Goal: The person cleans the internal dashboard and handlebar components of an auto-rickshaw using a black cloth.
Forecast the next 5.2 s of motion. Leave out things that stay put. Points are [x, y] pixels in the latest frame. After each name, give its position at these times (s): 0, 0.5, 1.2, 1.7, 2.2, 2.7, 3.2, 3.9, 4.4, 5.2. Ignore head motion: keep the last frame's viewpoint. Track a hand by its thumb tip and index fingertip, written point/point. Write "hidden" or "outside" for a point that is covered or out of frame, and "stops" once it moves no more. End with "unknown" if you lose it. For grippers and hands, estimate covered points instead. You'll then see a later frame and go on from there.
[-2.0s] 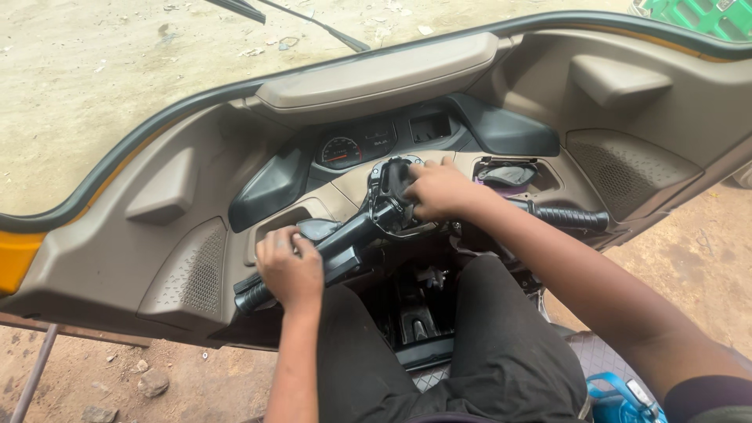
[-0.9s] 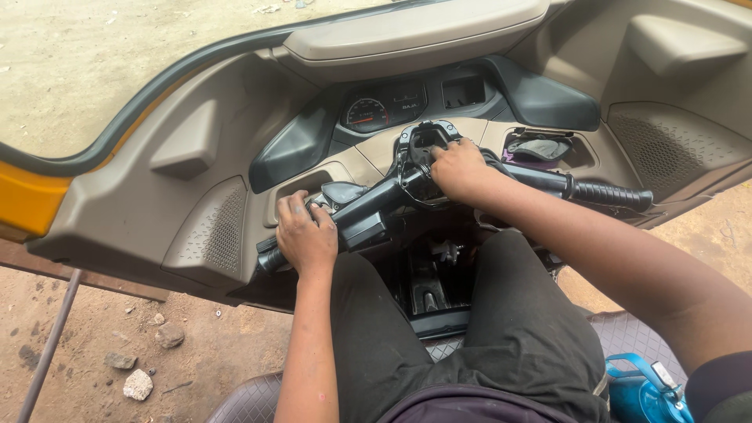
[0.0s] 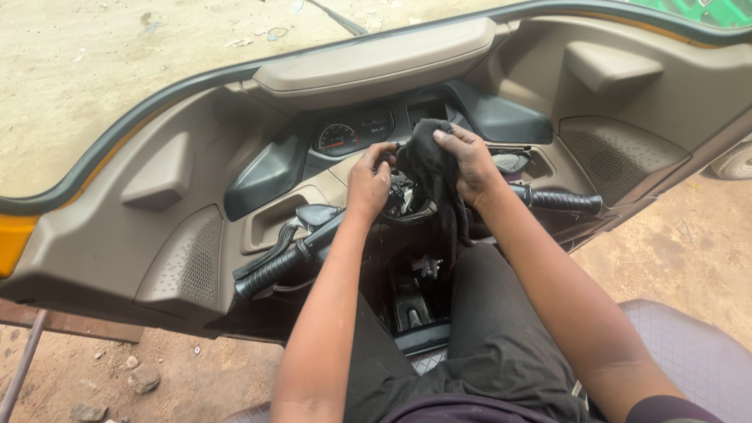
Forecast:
black cloth: [437, 170] [432, 182] [438, 205] [445, 219] [448, 218] [448, 221] [447, 227] [444, 230] [446, 228] [445, 220]
left hand: [386, 162]/[393, 145] [408, 168]/[404, 164] [397, 183]/[407, 161] [379, 172]/[384, 151] [372, 171]/[382, 168] [370, 170]/[377, 176] [372, 171]/[379, 175] [371, 168]/[379, 174] [372, 170]/[381, 173] [372, 169]/[378, 166]
right hand: [439, 136]/[428, 128] [427, 152]/[430, 134] [403, 161]/[393, 147] [410, 183]/[404, 183] [404, 182]/[400, 180] [414, 197]/[416, 189] [417, 194]/[418, 189] [418, 200]/[415, 190] [424, 197]/[411, 193] [408, 185]/[402, 183]

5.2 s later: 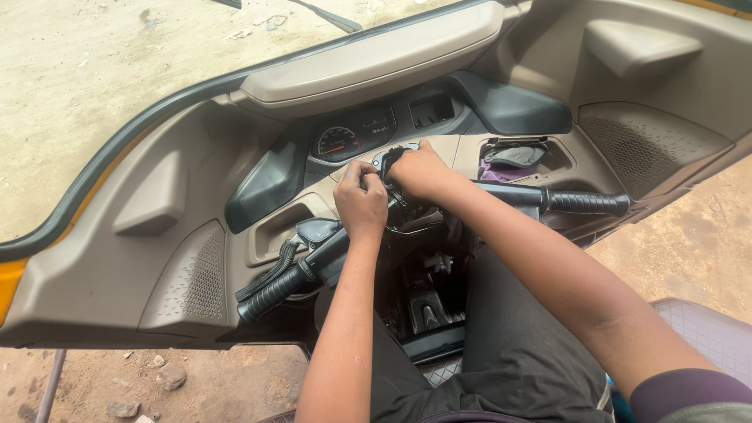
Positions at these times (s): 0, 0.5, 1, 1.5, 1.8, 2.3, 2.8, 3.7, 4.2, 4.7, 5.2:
black cloth: [449, 223] [451, 220] [452, 221] [450, 221] [442, 200] [527, 174] [443, 216] [446, 222] [446, 221] [448, 225] [443, 228]
right hand: [408, 188]/[402, 187] [407, 182]/[401, 177] [411, 184]/[397, 175] [410, 190]/[396, 175] [425, 148]/[422, 141] [606, 124]/[601, 110] [402, 177]/[392, 175] [405, 179]/[407, 175] [400, 183]/[400, 172] [398, 183]/[397, 177] [398, 187]/[393, 182]

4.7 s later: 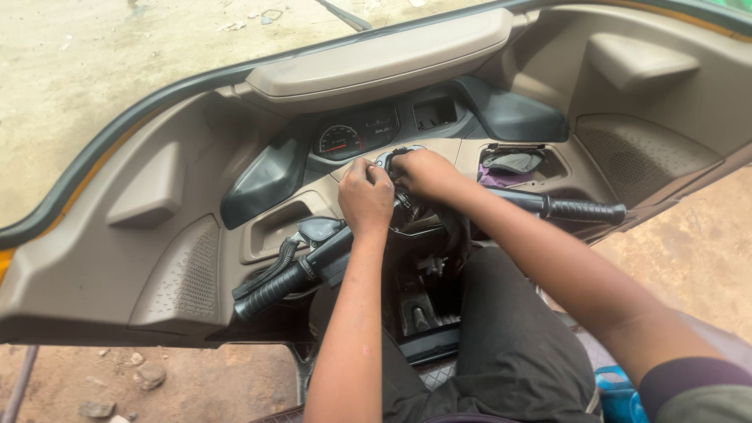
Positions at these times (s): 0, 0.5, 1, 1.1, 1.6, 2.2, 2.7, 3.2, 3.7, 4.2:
black cloth: [451, 223] [446, 227] [444, 226] [445, 222] [447, 204] [475, 251] [457, 264] [426, 295] [484, 297] [434, 240]
left hand: [371, 167]/[375, 173] [374, 167]/[375, 170] [376, 161]/[376, 165] [376, 161]/[375, 166] [362, 156]/[359, 143] [471, 232]/[468, 227] [443, 232]/[438, 233] [405, 226]/[412, 232] [545, 380]/[547, 376] [343, 202]/[352, 199]
right hand: [404, 180]/[402, 174] [403, 184]/[398, 178] [403, 176]/[402, 172] [407, 180]/[406, 176] [412, 180]/[414, 171] [481, 228]/[476, 211] [480, 283]/[462, 270] [447, 318]/[443, 322] [473, 299]/[460, 285] [415, 230]/[415, 217]

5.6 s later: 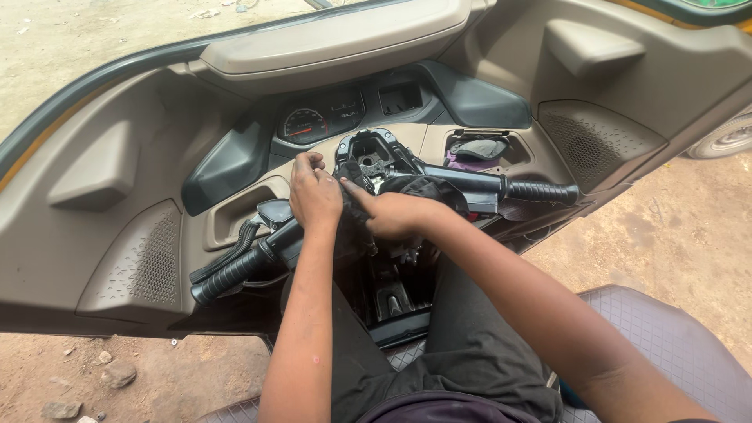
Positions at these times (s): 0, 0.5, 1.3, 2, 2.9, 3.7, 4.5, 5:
black cloth: [405, 192] [408, 193] [401, 196] [406, 191] [537, 284] [389, 261] [384, 257] [386, 252]
left hand: [319, 171]/[319, 161] [319, 161]/[319, 158] [321, 157]/[322, 161] [301, 157]/[316, 159] [300, 170]/[312, 164] [313, 169]/[317, 176] [320, 169]/[320, 179] [323, 169]/[321, 177]
right hand: [374, 227]/[348, 176] [378, 225]/[349, 173] [354, 223]/[357, 169] [369, 206]/[351, 176] [567, 221]/[551, 208] [350, 233]/[346, 230] [353, 231]/[349, 229] [358, 236]/[354, 234]

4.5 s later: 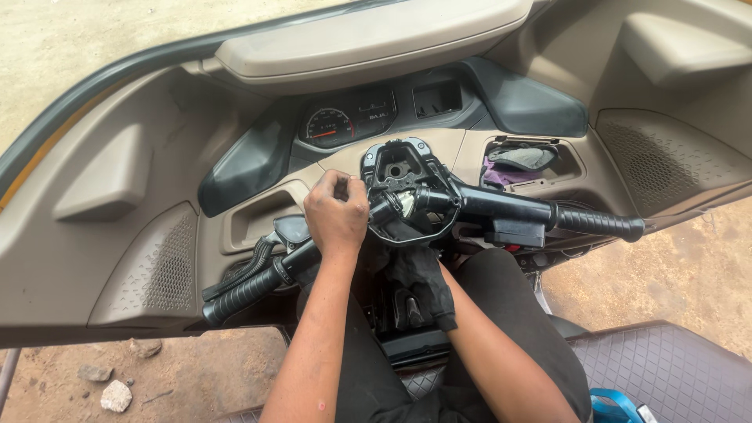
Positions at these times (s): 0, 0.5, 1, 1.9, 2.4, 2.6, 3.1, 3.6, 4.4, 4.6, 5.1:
black cloth: [417, 273] [419, 267] [413, 253] [428, 237] [417, 222] [418, 236] [417, 220] [419, 229] [418, 237] [410, 245] [410, 221]
right hand: [385, 242]/[381, 238] [390, 248]/[386, 244] [391, 241]/[387, 238] [410, 218]/[407, 216] [404, 196]/[400, 191] [400, 216]/[397, 207] [410, 194]/[409, 191] [397, 220]/[396, 222] [399, 220]/[392, 223] [393, 240]/[392, 237] [396, 215]/[400, 209]

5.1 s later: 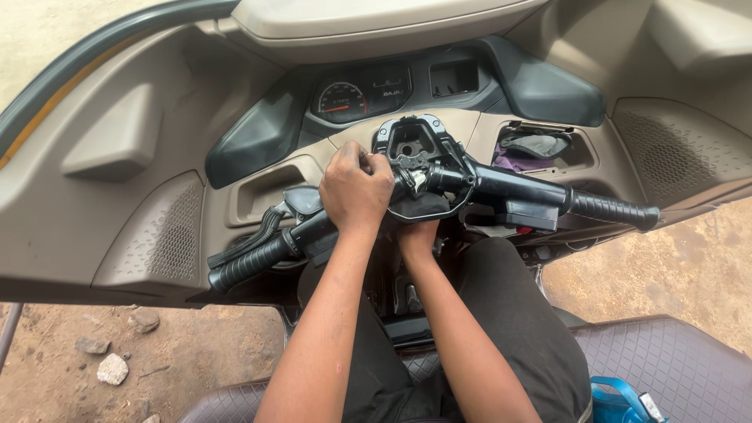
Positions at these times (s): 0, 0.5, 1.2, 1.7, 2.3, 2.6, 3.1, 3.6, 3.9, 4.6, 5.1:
black cloth: [416, 209] [421, 211] [425, 216] [435, 223] [430, 232] [421, 217] [456, 244] [468, 284] [436, 302] [436, 205] [432, 189]
right hand: [402, 202]/[406, 196] [416, 196]/[405, 194] [418, 195]/[407, 196] [419, 208]/[411, 206] [414, 220]/[408, 221] [403, 210]/[397, 213] [463, 231]/[459, 225] [503, 266]/[472, 255] [456, 285]/[425, 292] [444, 182]/[436, 168] [463, 187]/[452, 172]

